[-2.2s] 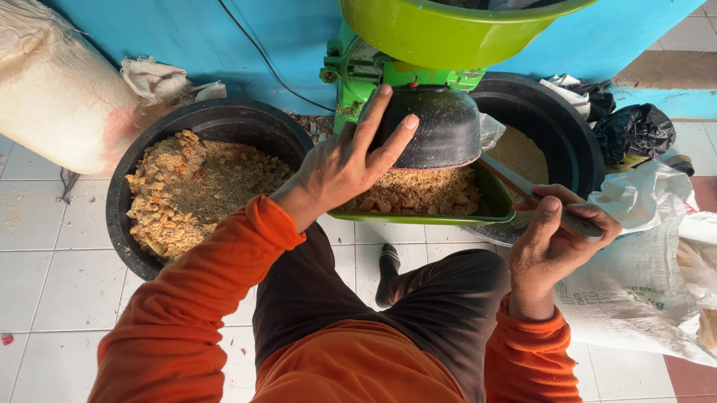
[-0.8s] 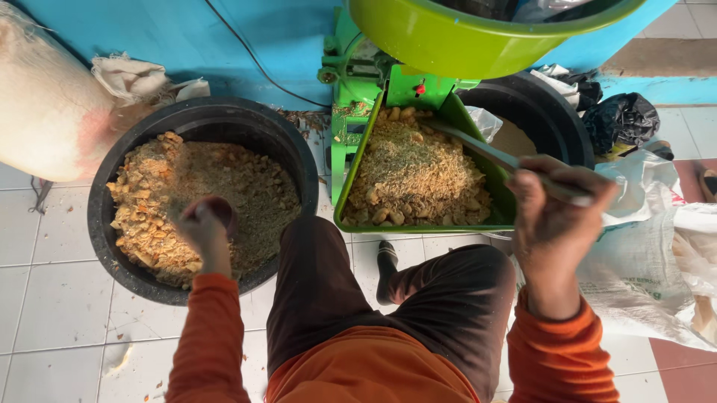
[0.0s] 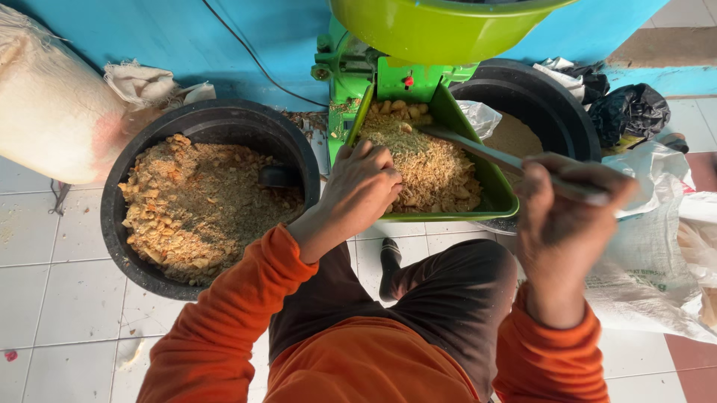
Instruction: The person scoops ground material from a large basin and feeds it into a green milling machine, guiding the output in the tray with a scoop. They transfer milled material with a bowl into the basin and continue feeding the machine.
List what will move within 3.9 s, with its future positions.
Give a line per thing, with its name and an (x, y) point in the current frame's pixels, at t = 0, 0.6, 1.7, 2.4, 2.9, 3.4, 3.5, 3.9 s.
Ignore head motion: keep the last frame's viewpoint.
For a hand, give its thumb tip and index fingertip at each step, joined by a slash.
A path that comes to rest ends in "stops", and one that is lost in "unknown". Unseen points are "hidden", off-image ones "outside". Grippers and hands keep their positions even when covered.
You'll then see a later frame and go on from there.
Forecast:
long-handled spatula: (510, 162) (486, 156) (467, 130) (484, 139) (475, 141) (457, 141) (442, 135) (459, 141)
left hand: (398, 189)/(392, 186) (313, 132)/(308, 129) (208, 263)/(194, 255) (402, 180)/(401, 171) (396, 174)/(386, 162) (395, 175)/(388, 161) (394, 174)/(387, 160) (400, 180)/(396, 157)
right hand: (531, 170)/(565, 177) (510, 170)/(542, 177) (489, 137)/(521, 142) (509, 158)/(541, 159) (495, 151)/(531, 151) (462, 148)/(494, 146) (454, 154)/(484, 151) (472, 156)/(497, 154)

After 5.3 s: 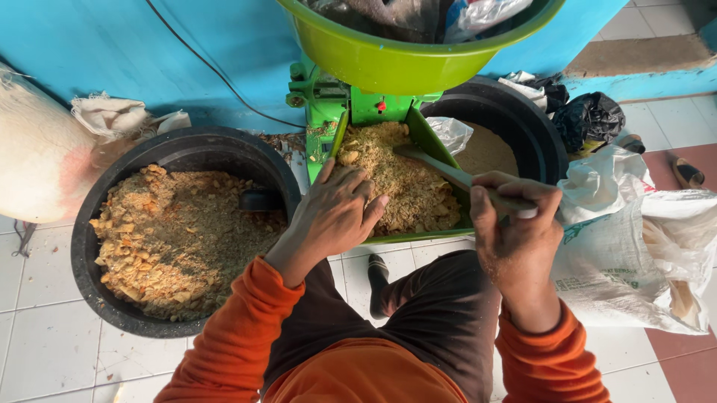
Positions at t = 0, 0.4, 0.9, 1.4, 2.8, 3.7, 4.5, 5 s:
long-handled spatula: (462, 179) (460, 152) (455, 173) (447, 171) (418, 159) (415, 171) (435, 168) (436, 178)
left hand: (383, 203)/(366, 188) (380, 199)/(364, 177) (377, 196)/(362, 173) (377, 195)/(362, 170) (375, 193)/(360, 172) stops
right hand: (472, 184)/(506, 184) (481, 164)/(517, 158) (459, 178)/(492, 179) (461, 190)/(493, 188) (436, 167)/(470, 164) (427, 182)/(456, 181) (446, 189)/(471, 187) (457, 200)/(473, 195)

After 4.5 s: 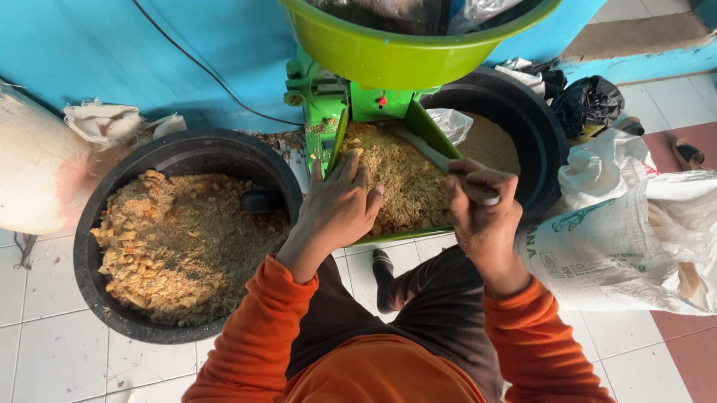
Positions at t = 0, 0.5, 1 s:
long-handled spatula: (443, 162) (444, 172) (477, 181)
right hand: (454, 183)/(480, 180) (466, 193)/(482, 187) (513, 201)/(528, 198)

